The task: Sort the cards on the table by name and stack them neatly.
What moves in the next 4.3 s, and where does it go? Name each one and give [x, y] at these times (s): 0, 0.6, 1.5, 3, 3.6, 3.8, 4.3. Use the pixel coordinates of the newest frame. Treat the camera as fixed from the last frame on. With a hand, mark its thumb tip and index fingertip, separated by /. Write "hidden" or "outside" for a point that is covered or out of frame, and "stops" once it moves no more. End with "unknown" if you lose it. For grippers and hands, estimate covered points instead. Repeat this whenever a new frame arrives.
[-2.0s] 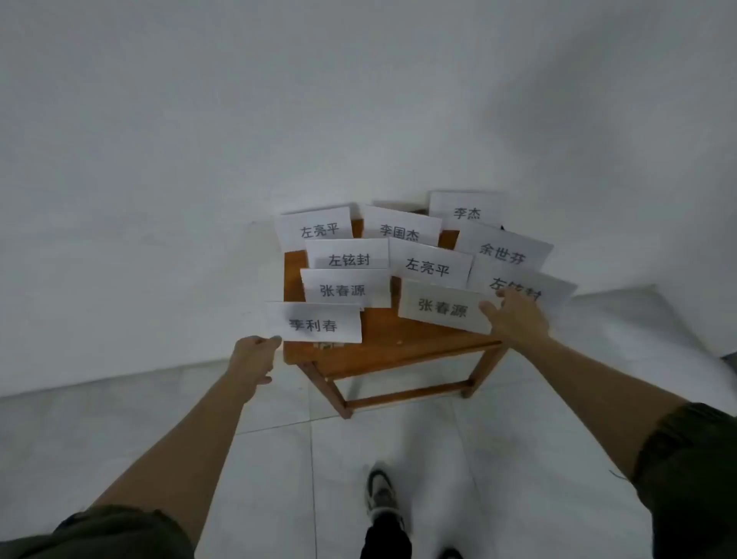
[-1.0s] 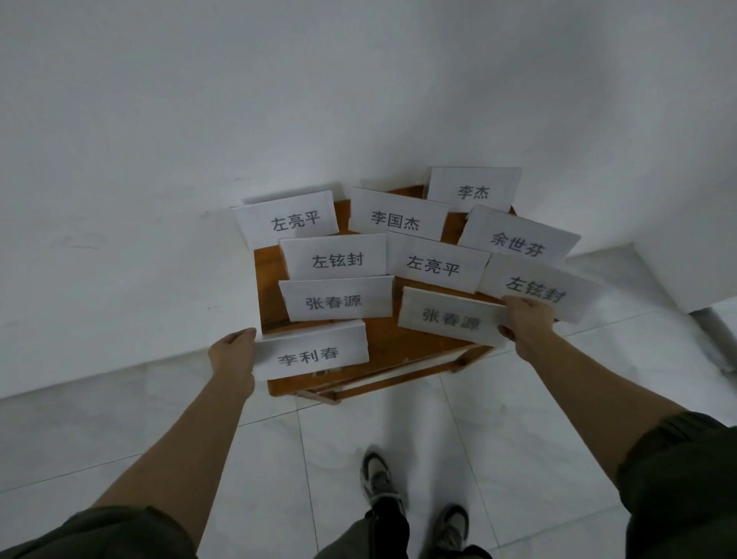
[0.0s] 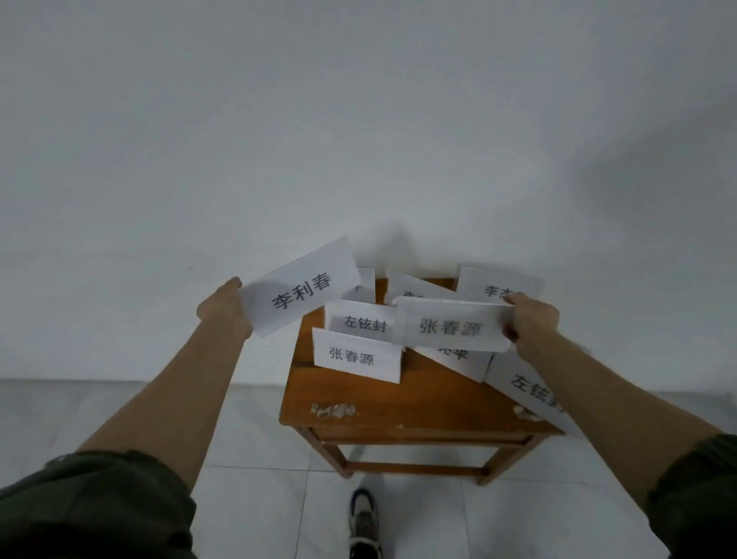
white name card 李利春: [302, 288] [336, 265] hidden hidden hidden hidden hidden
white name card 张春源: [453, 325] [428, 290] [338, 265] [334, 278] [334, 278] [334, 278] hidden
white name card 张春源: [356, 355] [356, 355] [356, 355] [356, 355] [370, 361] [371, 353] [353, 269]
white name card 左铉封: [533, 390] [533, 390] [533, 390] [533, 390] [539, 390] [545, 393] [507, 331]
left hand: [233, 287]/[230, 294] [305, 239]/[298, 246] [280, 243]/[298, 262] [331, 322]/[321, 326] [342, 333]/[335, 332] [345, 320]/[336, 323] [314, 254]/[312, 255]
right hand: [504, 296]/[504, 300] [466, 255]/[467, 260] [374, 237]/[368, 237] [524, 311]/[527, 318] [603, 387]/[601, 395] [618, 392]/[610, 389] [578, 316]/[564, 308]

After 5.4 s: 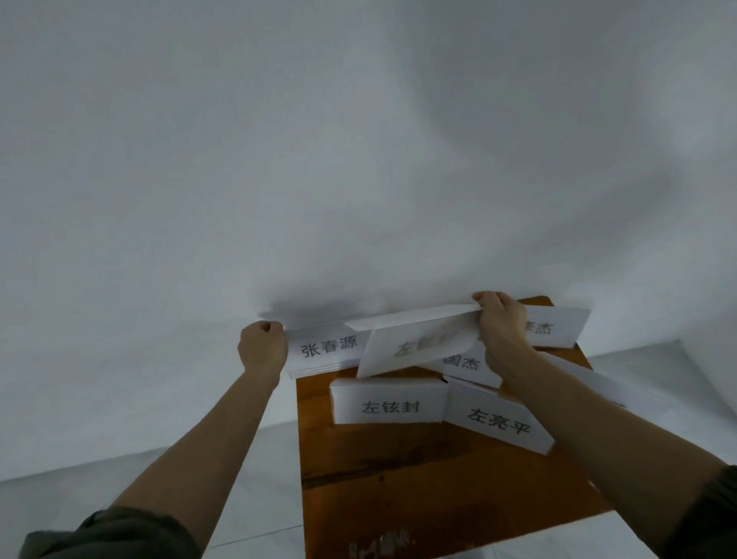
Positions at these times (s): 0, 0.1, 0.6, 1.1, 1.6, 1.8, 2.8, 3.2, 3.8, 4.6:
white name card 张春源: [327, 346] [312, 348] hidden hidden hidden hidden hidden hidden hidden hidden
white name card 左铉封: [419, 339] [393, 328] [325, 339] [333, 340] [331, 339] [331, 339] [331, 339] hidden hidden hidden
white name card 左铉封: [389, 402] [389, 402] [389, 402] [389, 402] [389, 402] [389, 402] [341, 451] [310, 451] [290, 361] [334, 306]
white name card 左亮平: [499, 420] [499, 420] [499, 420] [499, 420] [499, 420] [499, 420] [455, 366] [341, 339] [354, 346] [354, 346]
left hand: [274, 329]/[283, 340] [269, 329]/[276, 340] [249, 317]/[271, 333] [273, 325]/[276, 331] [333, 378]/[329, 383] [342, 382]/[339, 393] [272, 433]/[273, 444] [228, 435]/[236, 444] [203, 368]/[216, 373] [260, 287]/[268, 296]
right hand: [486, 299]/[470, 296] [461, 290]/[445, 287] [375, 294]/[370, 295] [375, 306]/[384, 297] [513, 332]/[510, 346] [557, 375]/[559, 392] [514, 326]/[504, 325] [392, 286]/[384, 283] [377, 299]/[389, 289] [428, 329]/[423, 326]

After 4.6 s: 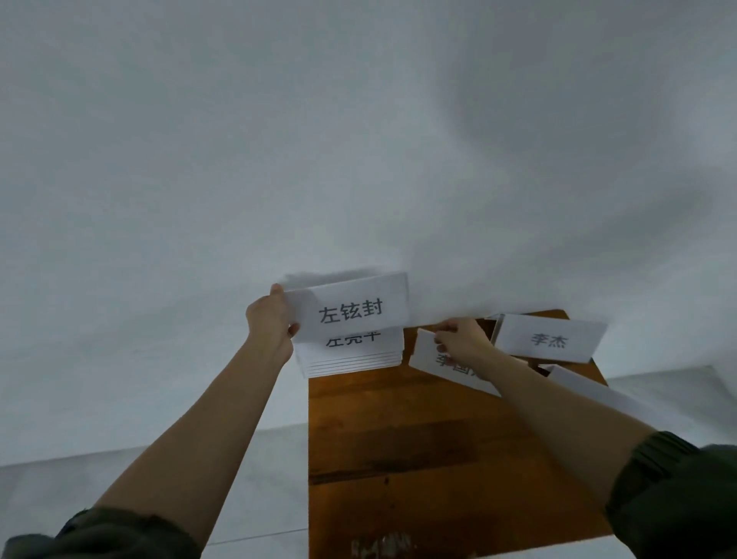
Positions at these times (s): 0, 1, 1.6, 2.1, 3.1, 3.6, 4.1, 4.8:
white name card 左铉封: [348, 308] [347, 333] [347, 333] [347, 333] [347, 333] hidden hidden hidden
white name card 余世芬: [605, 395] [605, 395] [605, 395] [592, 411] [428, 322] [347, 328] [363, 333] hidden
white name card 李国杰: [451, 364] [451, 364] [451, 364] [471, 379] [353, 437] [295, 437] [301, 317] [348, 321]
left hand: [280, 287]/[287, 295] [313, 306]/[302, 290] [448, 344]/[427, 324] [440, 354]/[424, 363] [283, 407]/[291, 414] [206, 422]/[219, 425] [214, 322]/[231, 326] [286, 293]/[290, 312]
right hand: [438, 336]/[435, 332] [433, 316]/[436, 298] [644, 372]/[658, 367] [671, 404]/[666, 414] [492, 291]/[474, 285] [395, 289]/[386, 295] [408, 280]/[406, 297] [406, 300]/[404, 299]

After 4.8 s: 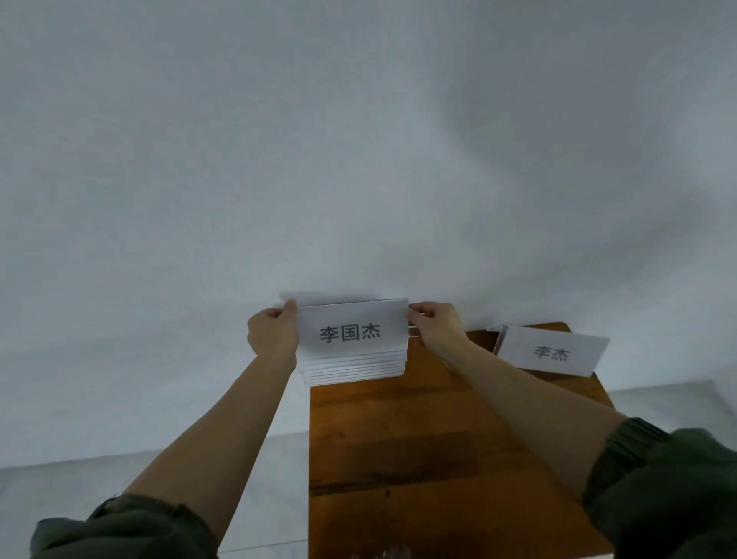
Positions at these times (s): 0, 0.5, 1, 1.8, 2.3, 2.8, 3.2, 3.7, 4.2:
white name card 李杰: [552, 352] [552, 352] [552, 352] [542, 351] [520, 350] [403, 313] [343, 324] [351, 331] [351, 332]
left hand: [290, 301]/[295, 321] [297, 300]/[288, 295] [449, 384]/[448, 382] [468, 439]/[436, 407] [447, 432]/[439, 425] [311, 377]/[311, 373] [275, 322]/[272, 308] [268, 325]/[280, 344] [288, 312]/[308, 326]
right hand: [410, 311]/[408, 309] [414, 317]/[415, 312] [563, 329]/[562, 331] [597, 331]/[583, 327] [573, 315]/[557, 313] [467, 278]/[447, 273] [392, 278]/[386, 278] [420, 313]/[418, 324] [400, 314]/[392, 331]

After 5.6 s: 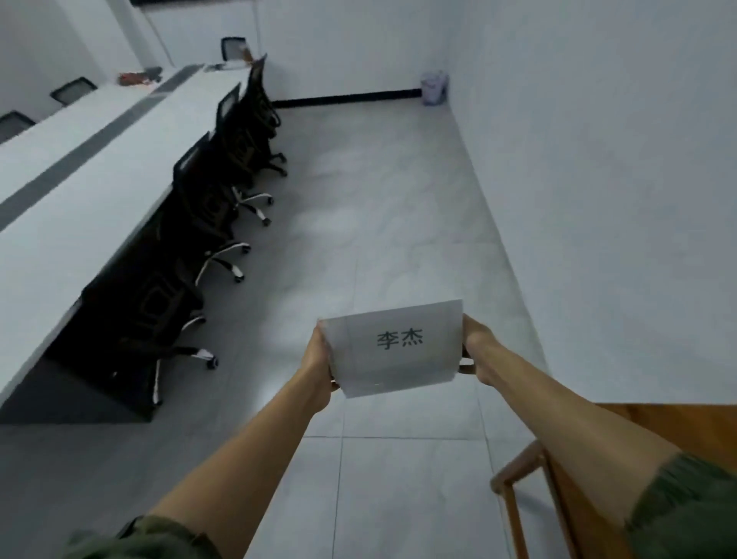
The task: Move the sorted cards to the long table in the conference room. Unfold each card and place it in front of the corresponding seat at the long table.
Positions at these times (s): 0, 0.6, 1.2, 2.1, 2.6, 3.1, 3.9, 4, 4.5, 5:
white name card 李杰: [396, 340] [66, 371] outside outside outside outside outside outside outside outside
left hand: [327, 323]/[354, 338] outside/[33, 384] outside outside outside outside outside outside outside outside
right hand: [455, 322]/[440, 332] [141, 328]/[137, 344] outside outside outside outside outside outside outside [3, 227]/[15, 225]

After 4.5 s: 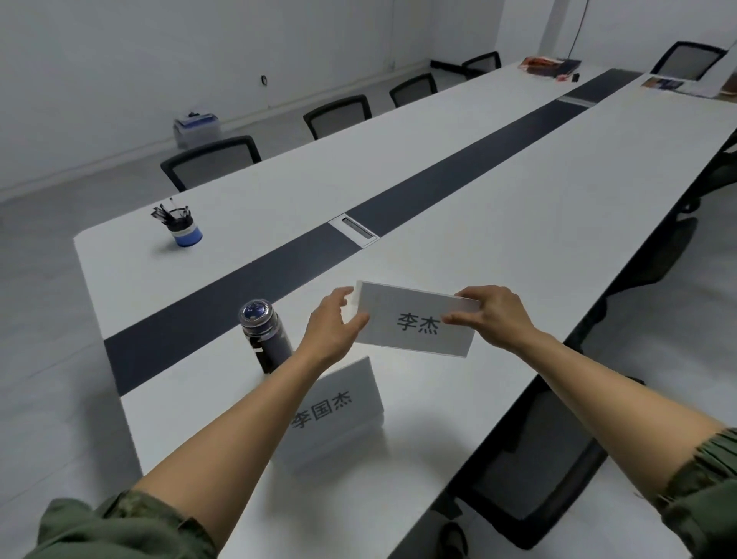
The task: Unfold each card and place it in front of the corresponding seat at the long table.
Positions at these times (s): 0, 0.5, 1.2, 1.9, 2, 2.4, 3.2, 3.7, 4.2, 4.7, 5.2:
white name card 李国杰: [324, 408] [324, 408] [324, 408] [321, 407] [322, 402] [393, 318] [517, 333] [509, 300] [502, 280] stops
white name card 李杰: [416, 319] [447, 325] [445, 327] [432, 349] [441, 349] [503, 306] [614, 278] [587, 238] [561, 213] [558, 211] [568, 203]
left hand: [367, 312]/[351, 288] [348, 401]/[339, 382] [316, 404]/[299, 392] [316, 407]/[311, 393] [318, 403]/[314, 382] [398, 315]/[388, 311] [541, 323]/[501, 325] [528, 286]/[487, 296] [515, 275]/[483, 280] [514, 276]/[483, 282] [480, 308]/[452, 315]
right hand: [442, 315]/[451, 306] [468, 319]/[475, 315] [469, 324]/[480, 324] [458, 347]/[469, 347] [465, 347]/[476, 346] [524, 306]/[533, 311] [629, 275]/[635, 275] [599, 234]/[606, 237] [572, 210]/[571, 211] [566, 210]/[558, 203] [516, 253]/[493, 238]

